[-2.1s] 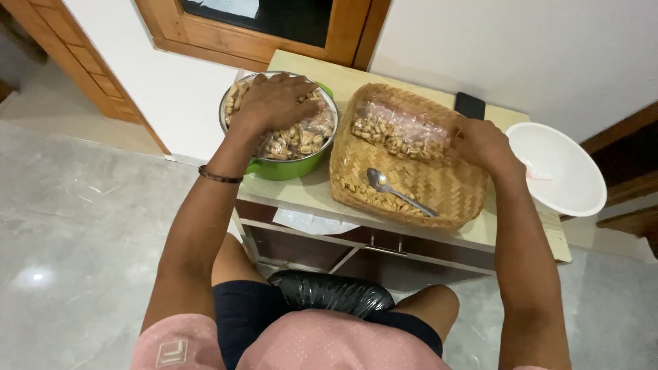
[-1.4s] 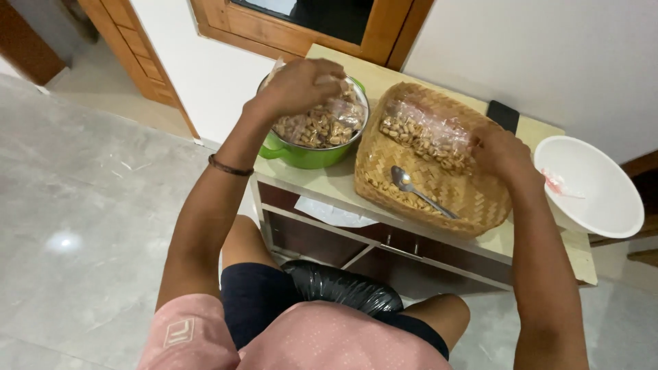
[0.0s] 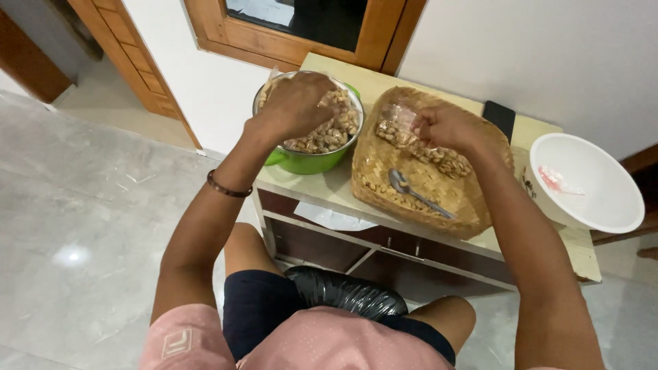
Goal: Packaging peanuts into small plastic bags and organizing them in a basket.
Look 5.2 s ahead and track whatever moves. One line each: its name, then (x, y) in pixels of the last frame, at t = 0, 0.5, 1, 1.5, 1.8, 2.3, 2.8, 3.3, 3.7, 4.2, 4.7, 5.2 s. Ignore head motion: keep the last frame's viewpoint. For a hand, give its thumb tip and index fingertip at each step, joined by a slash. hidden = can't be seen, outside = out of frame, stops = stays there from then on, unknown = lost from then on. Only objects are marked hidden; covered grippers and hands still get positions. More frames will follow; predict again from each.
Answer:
small bag of peanuts: (403, 121) (395, 125) (392, 127) (388, 130) (388, 130) (388, 130) (388, 130) hidden hidden hidden hidden hidden
small bag of peanuts: hidden (323, 104) (330, 109) (412, 130) (413, 138) (411, 141) (411, 138) hidden hidden hidden hidden hidden
small bag of peanuts: hidden hidden hidden hidden hidden hidden (320, 126) (326, 124) (339, 130) (424, 139) (429, 147) hidden
small bag of peanuts: hidden hidden hidden hidden hidden hidden hidden hidden hidden (343, 118) (353, 114) (418, 126)
left hand: (332, 114)/(335, 94) (313, 117)/(311, 111) (323, 102)/(329, 89) (313, 125)/(308, 121) (309, 124)/(302, 117) (318, 129)/(309, 111) (305, 119)/(305, 116) (303, 114)/(309, 102) (323, 112)/(335, 114) (344, 130)/(343, 110) (350, 126)/(356, 108) (417, 134)/(417, 115)
right hand: (419, 133)/(416, 130) (408, 146)/(406, 128) (333, 114)/(331, 98) (426, 126)/(422, 125) (425, 142)/(419, 138) (421, 144)/(419, 143) (431, 139)/(431, 129) (339, 132)/(334, 116) (349, 129)/(346, 130) (438, 124)/(437, 124) (443, 137)/(439, 132) (407, 147)/(427, 96)

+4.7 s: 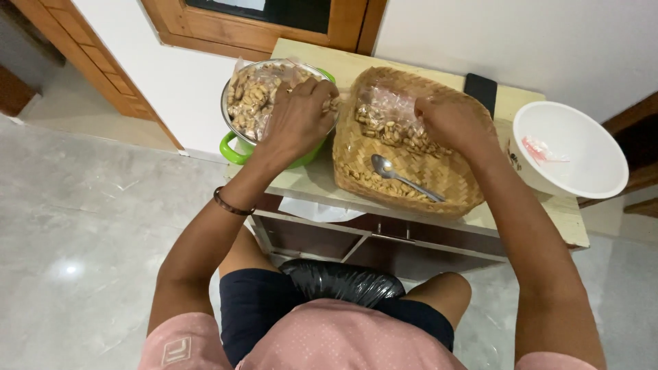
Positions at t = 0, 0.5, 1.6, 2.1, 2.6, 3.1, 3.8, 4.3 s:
small bag of peanuts: (331, 104) (399, 110) (446, 142) stops
left hand: (329, 117)/(334, 96) (398, 120)/(397, 99) (379, 146)/(391, 138) (378, 129)/(380, 127) (382, 124)/(392, 111) (374, 111)/(397, 94) (382, 160)/(405, 152) (377, 172)/(378, 179)
right hand: (427, 118)/(422, 113) (390, 134)/(406, 78) (449, 153)/(443, 136) (453, 148)/(452, 146) (451, 137)/(447, 127) (517, 103)/(507, 94) (547, 165)/(529, 173) (541, 163)/(525, 168)

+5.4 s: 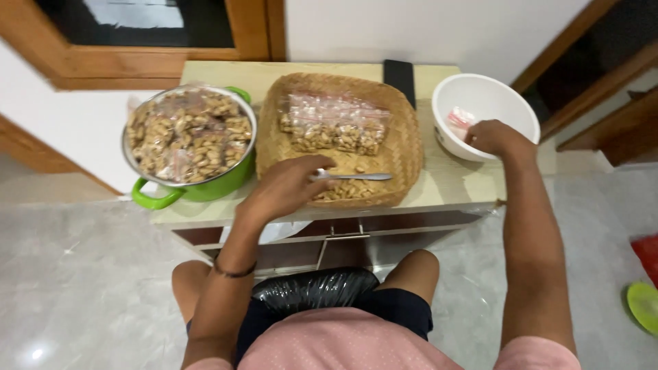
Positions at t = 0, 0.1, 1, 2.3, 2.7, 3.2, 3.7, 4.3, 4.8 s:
small clear zip bag: hidden hidden hidden (458, 114) (355, 157) (345, 163) (341, 170) (344, 180) (332, 181)
bunch of empty clear zip bags: hidden hidden hidden (461, 121) (364, 166) (354, 171) (352, 184) (356, 192) (354, 192)
left hand: (330, 187)/(334, 166) (327, 188)/(329, 168) (325, 190)/(329, 172) (333, 169)/(335, 146) (326, 158)/(326, 153) (319, 164)/(322, 160) (318, 171)/(326, 152) (332, 164)/(333, 159) (317, 171)/(328, 153)
right hand: (470, 143)/(465, 145) (465, 147)/(466, 145) (460, 140)/(466, 131) (486, 115)/(485, 105) (389, 151)/(386, 141) (376, 154)/(370, 135) (357, 157)/(353, 153) (359, 159)/(355, 168) (350, 163)/(345, 163)

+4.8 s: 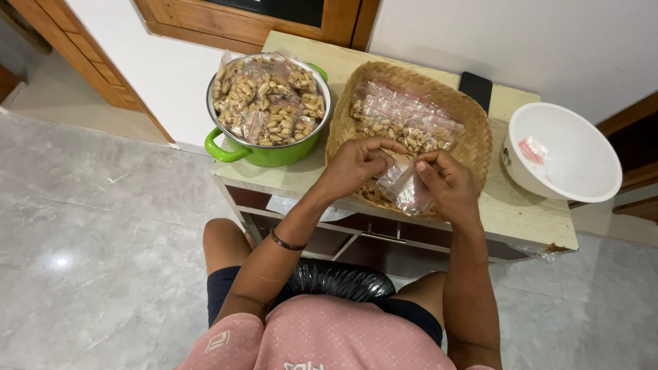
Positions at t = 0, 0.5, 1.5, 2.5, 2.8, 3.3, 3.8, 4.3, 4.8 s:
small clear zip bag: (396, 177) (393, 180) (393, 173) (389, 151) (401, 149) (388, 159) (412, 158) (404, 158) (407, 164)
bunch of empty clear zip bags: (414, 193) (413, 195) (406, 196) (489, 162) (555, 164) hidden hidden hidden hidden
left hand: (384, 164)/(400, 149) (388, 164)/(395, 147) (389, 160)/(393, 148) (373, 139)/(373, 135) (381, 144)/(380, 138) (379, 150)/(381, 137) (412, 181)/(422, 133) (405, 177)/(413, 133) (405, 184)/(416, 144)
right hand: (419, 164)/(413, 163) (423, 167)/(422, 167) (396, 182)/(394, 158) (507, 150)/(521, 151) (577, 166)/(577, 134) (406, 173)/(413, 121) (420, 148)/(414, 111) (417, 151)/(418, 117) (409, 166)/(414, 122)

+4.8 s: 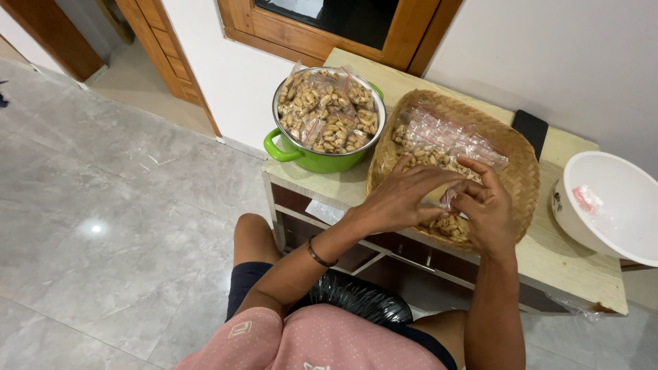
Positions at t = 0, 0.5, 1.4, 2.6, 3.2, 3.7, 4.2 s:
metal spoon: hidden hidden (466, 187) (506, 186) (472, 171) (489, 182) (478, 217)
small clear zip bag: (449, 195) (443, 197) (421, 167) (440, 182) (438, 184) (431, 177) (428, 166)
left hand: (444, 215)/(462, 178) (443, 212)/(461, 179) (436, 182)/(430, 141) (448, 202)/(454, 159) (441, 203)/(451, 158) (440, 190)/(442, 148) (437, 185)/(434, 144)
right hand: (450, 198)/(463, 156) (454, 188)/(458, 161) (465, 195)/(465, 188) (542, 190)/(529, 192) (512, 162)/(497, 181) (539, 189)/(513, 190) (515, 221)/(491, 218)

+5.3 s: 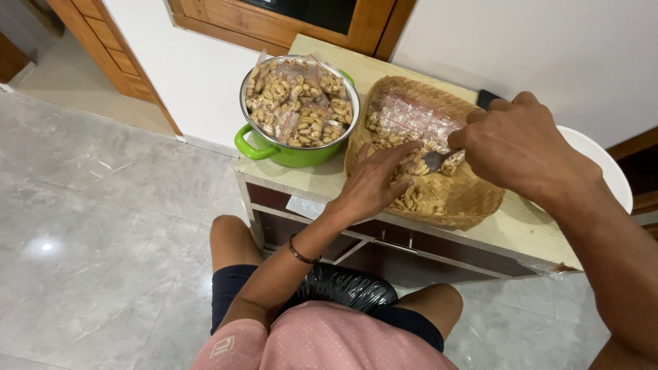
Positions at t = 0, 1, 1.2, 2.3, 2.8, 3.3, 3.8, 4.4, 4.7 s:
metal spoon: (445, 155) (429, 198) (427, 194) (427, 194) (427, 194) hidden hidden hidden hidden
small clear zip bag: (412, 165) (410, 169) (409, 172) (406, 186) (405, 172) (410, 172) (414, 175) (413, 174) (407, 180)
left hand: (409, 184)/(419, 143) (409, 185)/(420, 145) (406, 187)/(419, 144) (410, 179)/(413, 146) (404, 188)/(413, 154) (407, 191)/(412, 159) (413, 188)/(417, 162) stops
right hand: (484, 143)/(454, 149) (442, 193)/(429, 181) (422, 187)/(416, 158) (416, 182)/(417, 179) (423, 174)/(427, 158) (419, 188)/(430, 154) (419, 191)/(429, 154) (414, 197)/(426, 152) (415, 199)/(423, 160)

